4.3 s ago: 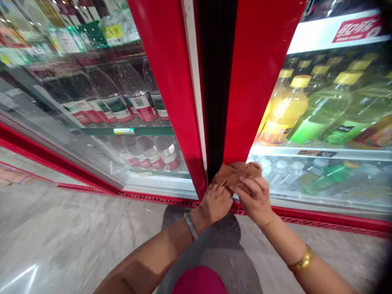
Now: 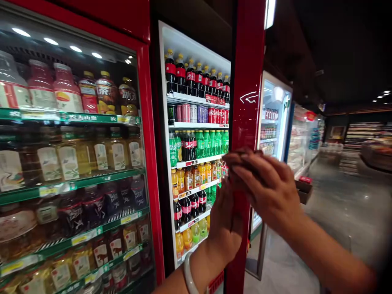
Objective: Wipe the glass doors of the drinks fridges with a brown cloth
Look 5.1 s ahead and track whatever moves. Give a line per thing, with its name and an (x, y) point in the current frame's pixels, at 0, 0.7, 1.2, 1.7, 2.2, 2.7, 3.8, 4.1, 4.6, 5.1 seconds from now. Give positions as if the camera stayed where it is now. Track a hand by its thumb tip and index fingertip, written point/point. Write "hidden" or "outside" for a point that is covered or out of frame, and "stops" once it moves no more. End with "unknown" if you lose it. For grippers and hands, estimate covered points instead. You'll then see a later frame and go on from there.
brown cloth: (244, 160) (257, 118) (256, 121) (282, 95) hidden hidden (307, 64) (292, 73) (288, 70) (285, 75)
red-framed glass fridge door: (246, 135) (281, 134) (287, 145) (311, 147) (327, 153) (309, 126) stops
left hand: (238, 208)/(234, 183) (253, 201)/(246, 168) (253, 151)/(245, 128) (290, 114)/(291, 94) (301, 96)/(314, 74) (304, 86)/(310, 65) (291, 84)/(294, 67) (290, 82)/(293, 67) (289, 85)/(292, 69) (282, 91)/(282, 77)
right hand: (244, 180)/(235, 168) (254, 149)/(246, 136) (251, 133)/(254, 133) (278, 106)/(289, 105) unknown

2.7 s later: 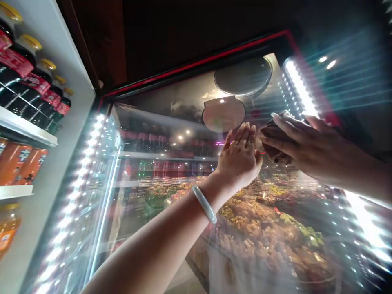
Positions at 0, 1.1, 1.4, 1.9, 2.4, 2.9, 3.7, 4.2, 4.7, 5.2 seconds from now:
brown cloth: hidden (247, 127) (222, 127) (213, 120) (198, 125) (189, 125) (186, 127) (173, 123) (160, 127) (152, 129)
left hand: (258, 151)/(255, 129) (214, 139)/(213, 122) (211, 137)/(210, 121) (205, 140)/(207, 123) (186, 143)/(186, 124) (183, 146)/(183, 128) (174, 144)/(174, 127) (164, 146)/(162, 129) (149, 145)/(150, 130) (147, 141)/(149, 127)

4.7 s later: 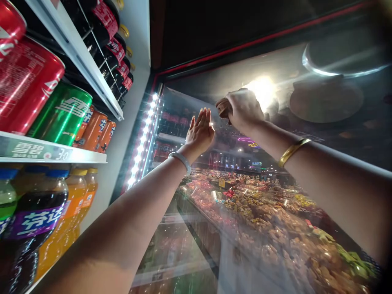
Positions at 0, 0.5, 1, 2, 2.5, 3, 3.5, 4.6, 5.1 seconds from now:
brown cloth: (227, 107) (216, 109) (206, 113) (211, 130) (203, 140) (207, 148) (221, 148) (300, 171) (363, 191)
left hand: (210, 127)/(211, 110) (206, 122)/(208, 107) (197, 123)/(199, 110) (196, 143)/(197, 126) (193, 152)/(195, 135) (195, 160)/(195, 142) (211, 162)/(214, 142) (286, 183)/(282, 155) (335, 196)/(324, 164)
right hand: (229, 111)/(225, 99) (218, 114)/(214, 103) (207, 118)/(201, 108) (213, 134)/(207, 123) (208, 145)/(198, 134) (212, 156)/(201, 144) (226, 156)/(215, 143) (310, 181)/(302, 162) (373, 201)/(365, 178)

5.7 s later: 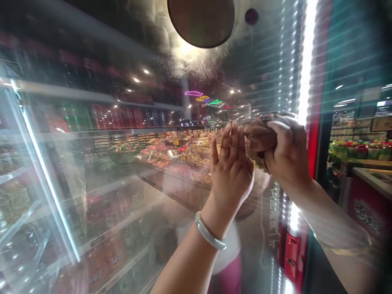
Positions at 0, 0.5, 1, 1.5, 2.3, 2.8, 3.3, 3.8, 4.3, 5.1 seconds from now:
brown cloth: (263, 137) (264, 155) (248, 157) (229, 169) (180, 202) (143, 203) (118, 217) (80, 235) (47, 234) (58, 280)
left hand: (244, 154)/(242, 127) (241, 182)/(239, 157) (214, 182)/(209, 159) (192, 194)/(186, 170) (142, 208)/(132, 187) (119, 217)/(101, 199) (93, 239)/(73, 222) (83, 261)/(63, 244) (70, 282)/(39, 270) (81, 267)/(76, 260)
right hand: (264, 139)/(264, 119) (261, 163)/(266, 144) (239, 163)/(240, 144) (227, 176)/(225, 158) (179, 215)/(163, 208) (145, 221)/(123, 214) (115, 238)/(97, 233) (69, 267)/(53, 261) (35, 260)/(21, 249) (112, 269)/(92, 258)

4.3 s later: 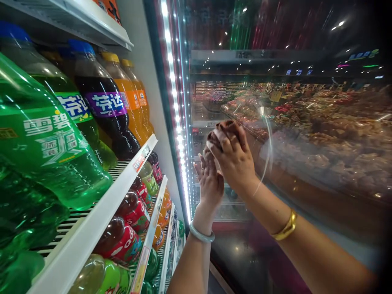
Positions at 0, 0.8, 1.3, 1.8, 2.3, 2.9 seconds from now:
brown cloth: (223, 134) (221, 167) (230, 170) (291, 204) (328, 220) (376, 281)
left hand: (218, 172)/(212, 154) (234, 169)/(230, 162) (249, 178)/(243, 169) (303, 219)/(307, 218) (341, 235)/(348, 234) (382, 292)/outside
right hand: (216, 147)/(210, 136) (261, 188)/(260, 172) (262, 185)/(256, 170) (313, 221)/(312, 206) (366, 241)/(377, 224) outside

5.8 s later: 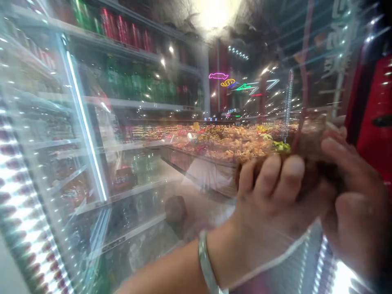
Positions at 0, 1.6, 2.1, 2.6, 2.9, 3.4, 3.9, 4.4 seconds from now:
brown cloth: (306, 163) (220, 157) (185, 136) (150, 154) (162, 145) (127, 152) (107, 159) (90, 175)
left hand: (319, 196)/(323, 184) (239, 158)/(239, 113) (165, 152)/(149, 114) (140, 165)/(122, 130) (122, 178)/(102, 141) (95, 186)/(85, 150) (74, 187)/(66, 156) (82, 197)/(68, 167)
right hand: (343, 191)/(328, 140) (212, 201)/(221, 165) (166, 150)/(155, 127) (147, 160)/(136, 144) (155, 154)/(141, 138) (126, 161)/(107, 146) (108, 168)/(87, 156) (88, 187)/(71, 176)

